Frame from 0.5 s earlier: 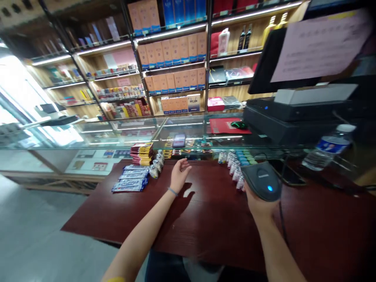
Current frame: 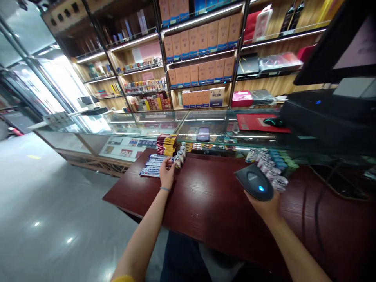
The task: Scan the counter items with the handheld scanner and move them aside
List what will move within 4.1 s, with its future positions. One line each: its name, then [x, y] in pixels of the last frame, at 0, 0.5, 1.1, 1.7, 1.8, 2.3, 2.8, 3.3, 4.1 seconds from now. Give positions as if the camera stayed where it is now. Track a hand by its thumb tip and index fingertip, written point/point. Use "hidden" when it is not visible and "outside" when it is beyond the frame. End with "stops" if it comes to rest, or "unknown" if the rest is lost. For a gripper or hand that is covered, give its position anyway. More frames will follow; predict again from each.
handheld barcode scanner: [255, 183] [240, 184] [242, 185] [251, 185] [252, 185] [229, 188] [230, 188] [234, 187] [283, 189]
small silver-capped candy bottle: [177, 162] [177, 162] [179, 162] [202, 152] [203, 152] [200, 156] [200, 156] [198, 161] [208, 158]
left hand: [175, 162]/[171, 158] [182, 168]/[173, 156] [182, 168]/[177, 158] [201, 156]/[197, 147] [202, 155]/[201, 149] [197, 158]/[199, 155] [196, 158]/[199, 156] [199, 160]/[202, 159] [209, 159]/[207, 155]
right hand: [244, 186]/[253, 182] [235, 188]/[240, 182] [237, 189]/[242, 183] [245, 188]/[251, 180] [245, 188]/[250, 179] [237, 193]/[233, 178] [238, 195]/[233, 180] [240, 191]/[236, 179] [269, 187]/[284, 179]

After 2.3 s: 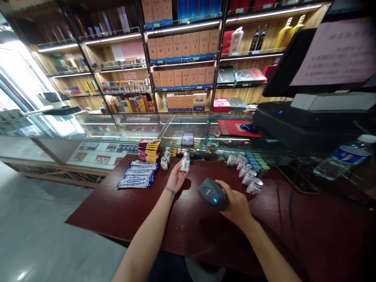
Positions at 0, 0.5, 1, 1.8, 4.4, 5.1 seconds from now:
handheld barcode scanner: [213, 194] [214, 194] [218, 193] [260, 192] [260, 183] [221, 186]
small silver-capped candy bottle: [185, 162] [184, 162] [183, 167] [193, 164] [233, 164] [233, 164]
left hand: [182, 164]/[183, 160] [181, 164]/[183, 162] [184, 167]/[186, 165] [194, 165]/[192, 160] [183, 163]/[177, 156] unknown
right hand: [220, 199]/[217, 184] [221, 200]/[217, 185] [224, 196]/[220, 184] [248, 190]/[260, 182] [242, 186]/[254, 182] [219, 190]/[223, 181]

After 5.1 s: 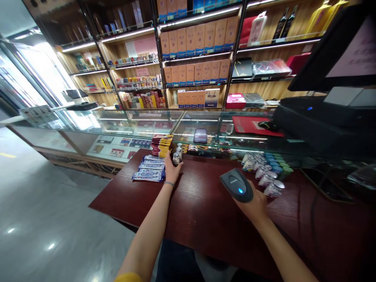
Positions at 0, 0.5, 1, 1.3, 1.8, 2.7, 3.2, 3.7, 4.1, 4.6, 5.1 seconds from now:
handheld barcode scanner: [237, 186] [236, 188] [239, 190] [225, 198] [225, 199] [231, 196] [272, 192] [316, 190] [320, 193] [325, 196] [317, 193]
small silver-capped candy bottle: [179, 158] [178, 158] [189, 162] [187, 163] [187, 163] [191, 164] [205, 163] [244, 168] [254, 169] stops
right hand: [235, 189]/[239, 181] [234, 191]/[238, 181] [239, 194]/[241, 182] [234, 200]/[228, 184] [233, 204]/[226, 190] [237, 200]/[233, 186] [267, 193]/[280, 183] [295, 189]/[323, 187] unknown

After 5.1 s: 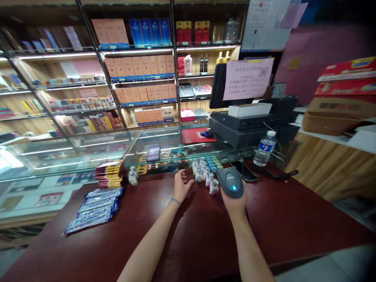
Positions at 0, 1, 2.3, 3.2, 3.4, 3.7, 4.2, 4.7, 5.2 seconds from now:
handheld barcode scanner: [231, 182] [192, 192] [193, 195] [184, 203] [181, 206] [180, 208] [184, 202] [195, 196] [231, 180]
small silver-capped candy bottle: [133, 179] [132, 178] [150, 181] [152, 185] [151, 185] [151, 185] [146, 189] [152, 187] [176, 182]
left hand: [191, 180]/[184, 171] [133, 185]/[124, 182] [146, 182]/[150, 177] [147, 185]/[148, 177] [147, 185]/[149, 177] [147, 185]/[149, 178] [146, 186]/[147, 184] [153, 187]/[153, 180] [178, 184]/[174, 175]
right hand: [218, 184]/[230, 178] [188, 196]/[192, 190] [190, 199]/[191, 190] [188, 207]/[183, 195] [187, 210]/[181, 197] [186, 211]/[181, 202] [189, 205]/[184, 193] [195, 198]/[196, 187] [220, 184]/[233, 177]

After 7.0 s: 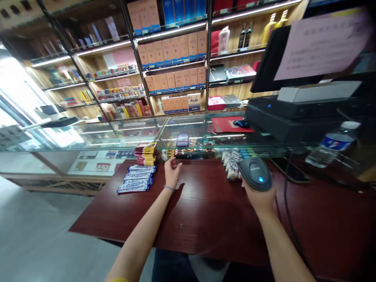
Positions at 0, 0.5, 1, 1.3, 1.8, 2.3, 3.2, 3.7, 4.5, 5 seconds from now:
handheld barcode scanner: [256, 174] [223, 171] [221, 178] [226, 178] [235, 178] [216, 191] [238, 177] [255, 176] [294, 167] [296, 169]
small silver-capped candy bottle: [164, 155] [164, 155] [165, 155] [166, 156] [181, 163] [176, 165] [178, 167] [183, 166] [236, 175] [237, 178]
left hand: [181, 164]/[176, 158] [170, 159]/[161, 152] [169, 157]/[162, 152] [170, 158]/[165, 154] [176, 162]/[180, 162] [171, 161]/[177, 160] [172, 161]/[178, 162] [186, 168]/[185, 161] [237, 182]/[234, 174] [236, 185]/[233, 177]
right hand: [241, 176]/[254, 173] [219, 175]/[224, 166] [222, 178]/[222, 169] [229, 178]/[227, 170] [231, 181]/[237, 171] [221, 194]/[214, 179] [228, 182]/[234, 175] [242, 177]/[251, 170] [273, 169]/[290, 169] [273, 170]/[289, 168]

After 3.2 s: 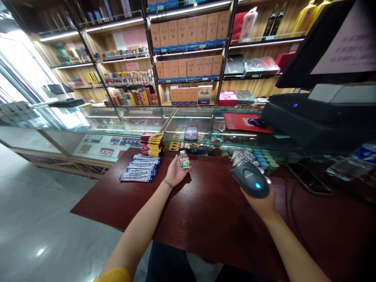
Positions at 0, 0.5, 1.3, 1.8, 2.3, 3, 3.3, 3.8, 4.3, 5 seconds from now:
handheld barcode scanner: [251, 179] [274, 181] [321, 177] [324, 179] [322, 177] [253, 172] [235, 180] stops
small silver-capped candy bottle: [184, 161] [191, 161] [248, 176] [248, 181] [248, 181] hidden hidden hidden hidden hidden
left hand: [179, 154]/[186, 156] [194, 163]/[192, 156] [249, 185]/[246, 175] [247, 187]/[243, 178] [248, 190]/[242, 179] [175, 161]/[171, 155] [156, 157]/[153, 152] [157, 141]/[158, 133] [155, 143]/[160, 138] [152, 134]/[150, 132]
right hand: [239, 184]/[246, 177] [257, 180]/[270, 175] [295, 176]/[315, 178] [294, 177]/[314, 177] [295, 176]/[313, 175] [241, 178]/[250, 170] [226, 185]/[231, 178] [223, 186]/[230, 181] [224, 185]/[228, 181] [226, 184]/[231, 176]

